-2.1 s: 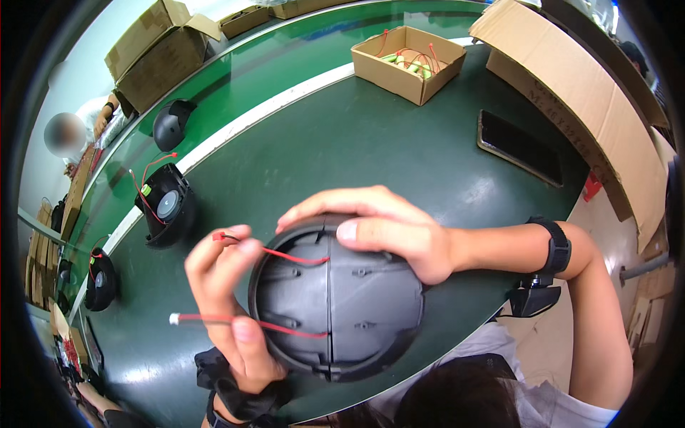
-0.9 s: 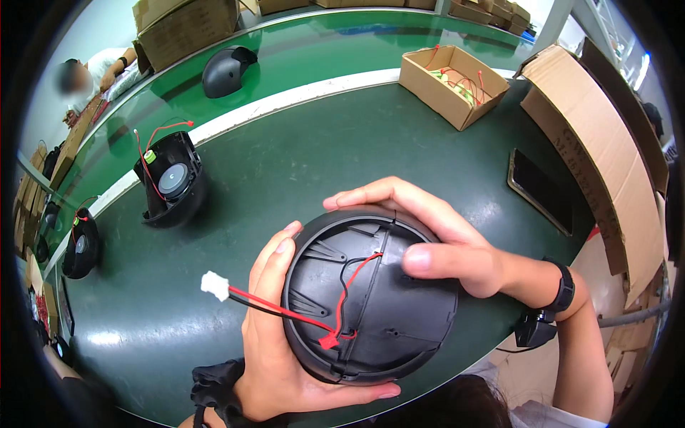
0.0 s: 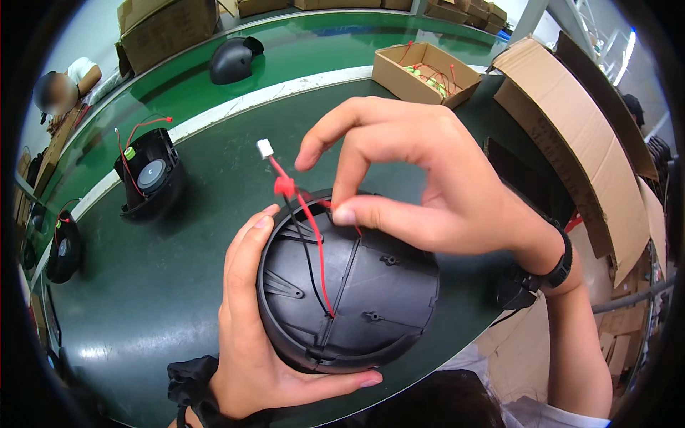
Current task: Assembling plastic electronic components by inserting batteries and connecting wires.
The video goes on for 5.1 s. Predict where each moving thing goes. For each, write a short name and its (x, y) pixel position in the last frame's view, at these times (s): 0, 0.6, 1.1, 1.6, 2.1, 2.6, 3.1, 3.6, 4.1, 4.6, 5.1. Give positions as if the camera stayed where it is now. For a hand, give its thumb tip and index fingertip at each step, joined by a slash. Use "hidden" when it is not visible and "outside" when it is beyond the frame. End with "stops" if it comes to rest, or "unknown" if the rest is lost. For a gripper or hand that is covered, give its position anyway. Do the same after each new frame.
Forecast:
right hand: (350, 215)/(356, 202) (354, 233)/(358, 229) (352, 226)/(355, 219) (340, 213)/(348, 213) (344, 211)/(349, 200) (363, 232)/(356, 211) (391, 223)/(315, 199) (396, 210)/(337, 183) (395, 197)/(315, 194) (382, 197)/(321, 210) (405, 190)/(327, 205)

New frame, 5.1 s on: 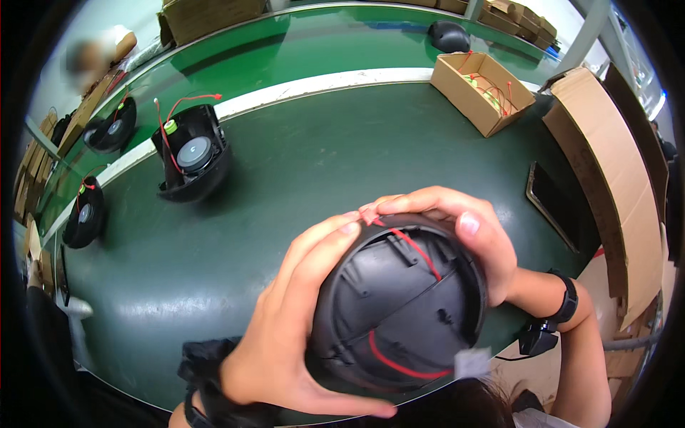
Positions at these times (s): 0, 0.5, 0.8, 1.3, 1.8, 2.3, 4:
round black housing with wires: (398, 305) (428, 317) (405, 303) (460, 42) outside outside outside
black half shell with speaker, battery and wires: (112, 126) (112, 126) (112, 126) (112, 126) (112, 126) (112, 126) (201, 73)
black vented half-shell cover: (449, 37) (449, 37) (449, 37) (449, 37) (449, 37) (487, 47) (348, 122)
left hand: (383, 411)/(356, 216) (384, 421)/(367, 231) (382, 391)/(370, 234) (232, 277)/(252, 202) (290, 316)/(303, 267) (296, 290)/(288, 255) (283, 230)/(265, 265)
right hand: (467, 213)/(383, 212) (501, 234)/(399, 216) (465, 228)/(381, 214) (380, 76)/(346, 81) (350, 11)/(351, 22) (475, 43)/(495, 38) (220, 86)/(230, 75)

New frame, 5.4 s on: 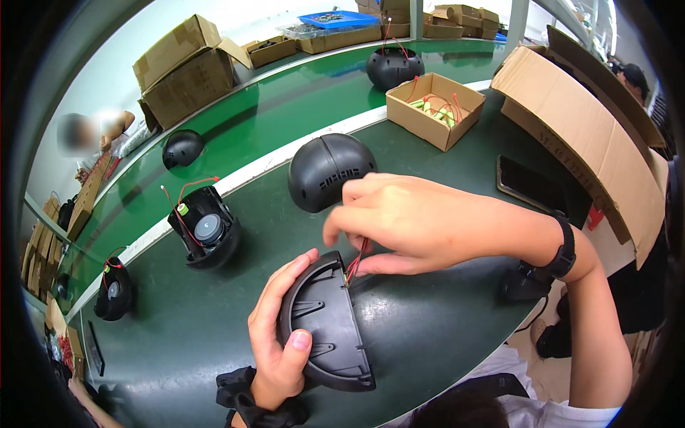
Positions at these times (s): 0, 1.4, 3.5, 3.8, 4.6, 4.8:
black half shell with speaker, battery and wires: (324, 321) hidden (339, 322) (335, 332) stops
black vented half-shell cover: (330, 170) (330, 170) (330, 170) (331, 191) (402, 327) (404, 331)
left hand: (308, 330)/(305, 259) (347, 356)/(352, 309) (339, 356)/(345, 297) (328, 356)/(335, 296) (359, 378)/(361, 316) (363, 377)/(364, 316)
right hand: (366, 272)/(346, 238) (333, 378)/(346, 366) (320, 140)/(322, 128) (335, 181)/(332, 160) (384, 304)/(332, 237) (387, 281)/(325, 261)

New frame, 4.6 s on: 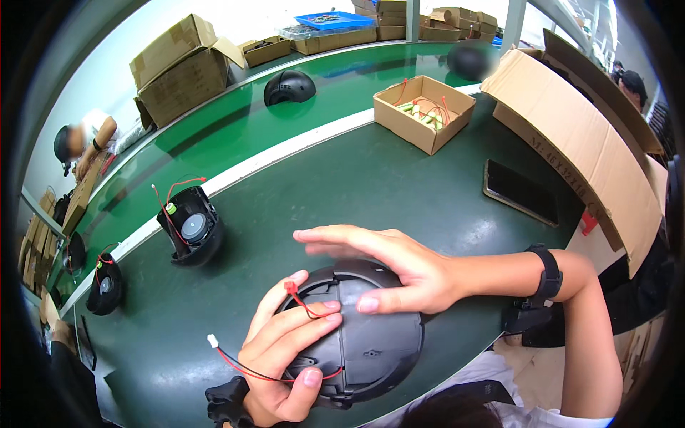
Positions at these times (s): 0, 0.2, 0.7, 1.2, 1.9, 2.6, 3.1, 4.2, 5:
black half shell with speaker, battery and wires: (312, 337) (313, 336) (317, 337) (317, 343) (316, 333) (330, 344) (320, 294) (315, 298) (258, 87)
black vented half-shell cover: (380, 332) (379, 335) (380, 332) (379, 334) (378, 329) (391, 339) (380, 306) (375, 321) (287, 87)
left hand: (327, 379)/(335, 319) (331, 379)/(338, 319) (337, 382)/(338, 321) (330, 377)/(339, 325) (329, 370)/(331, 315) (343, 379)/(346, 327) (376, 397)/(269, 262) (366, 380)/(286, 260) (305, 346)/(299, 295)
right hand: (356, 308)/(309, 241) (360, 286)/(303, 264) (351, 237)/(293, 263) (351, 273)/(300, 289) (350, 320)/(321, 260) (348, 272)/(306, 285) (363, 232)/(319, 242) (416, 348)/(324, 234) (278, 116)/(311, 73)

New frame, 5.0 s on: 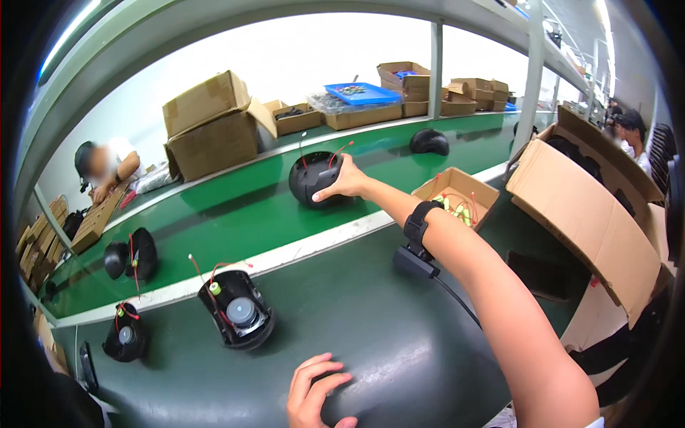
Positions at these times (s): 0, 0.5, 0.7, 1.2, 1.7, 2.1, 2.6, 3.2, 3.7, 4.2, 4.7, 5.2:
black half shell with speaker, battery and wires: (306, 179) (347, 166) stops
black vented half-shell cover: (333, 182) (374, 162) stops
black half shell with speaker, battery and wires: (141, 255) (141, 255) (141, 255) (141, 255) (141, 255) (141, 255) (217, 225) (338, 394) (343, 390) (356, 391) (346, 393) (347, 399)
black vented half-shell cover: (429, 142) (429, 142) (445, 140) (457, 145) (330, 264) (326, 273) stops
left hand: (363, 419)/(348, 377) (339, 395)/(329, 377) (343, 394)/(334, 381) (352, 389)/(345, 375) (369, 378)/(354, 392) (375, 378)/(360, 391) (369, 375)/(353, 391) (365, 412)/(332, 390) (372, 421)/(335, 399) (378, 419)/(368, 385) (354, 421)/(365, 392) (362, 425)/(362, 387)
right hand: (314, 199)/(344, 155) (430, 125)/(441, 124) (436, 139)/(449, 124) (448, 150)/(455, 131) (355, 282)/(313, 234) (214, 213)/(200, 209) (233, 222)/(232, 209) (339, 388)/(345, 395) (378, 368)/(348, 335) (400, 408)/(396, 398) (379, 350)/(384, 330) (399, 359)/(395, 353)

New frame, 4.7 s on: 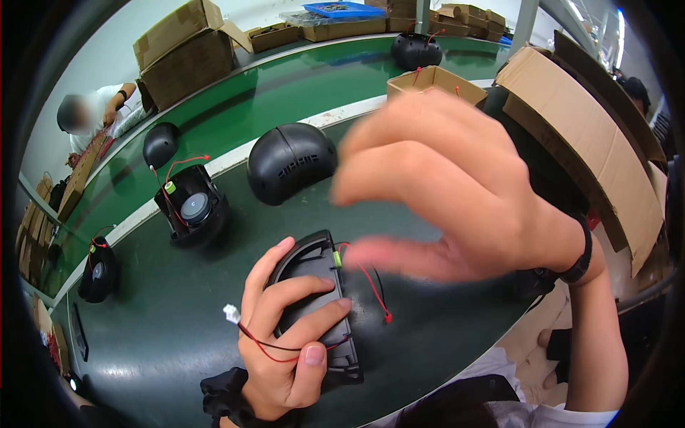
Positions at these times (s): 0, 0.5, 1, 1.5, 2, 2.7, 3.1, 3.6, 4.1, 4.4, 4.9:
black half shell with speaker, battery and wires: (319, 308) (331, 315) (329, 315) (331, 355) (337, 321) (338, 322) (337, 326) (326, 329) (337, 327) (333, 329) (344, 325)
black vented half-shell cover: (291, 163) (291, 163) (291, 163) (291, 163) (291, 163) (291, 163) (291, 163) (291, 163) (301, 185) (393, 198) (436, 218)
left hand: (323, 347)/(341, 305) (333, 354)/(336, 297) (301, 346)/(323, 293) (328, 360)/(332, 311) (331, 361)/(334, 291) (350, 370)/(349, 292) (338, 367)/(350, 310) (335, 377)/(345, 313) (330, 353)/(352, 300) (329, 353)/(347, 298) (333, 352)/(356, 295)
right hand: (353, 228)/(358, 186) (385, 259)/(379, 248) (404, 257)/(414, 244) (356, 334)/(339, 302) (360, 283)/(316, 255) (366, 289)/(323, 252) (366, 289)/(325, 253) (361, 294)/(324, 238) (280, 177)/(285, 157) (409, 212)/(401, 152) (477, 242)/(395, 150)

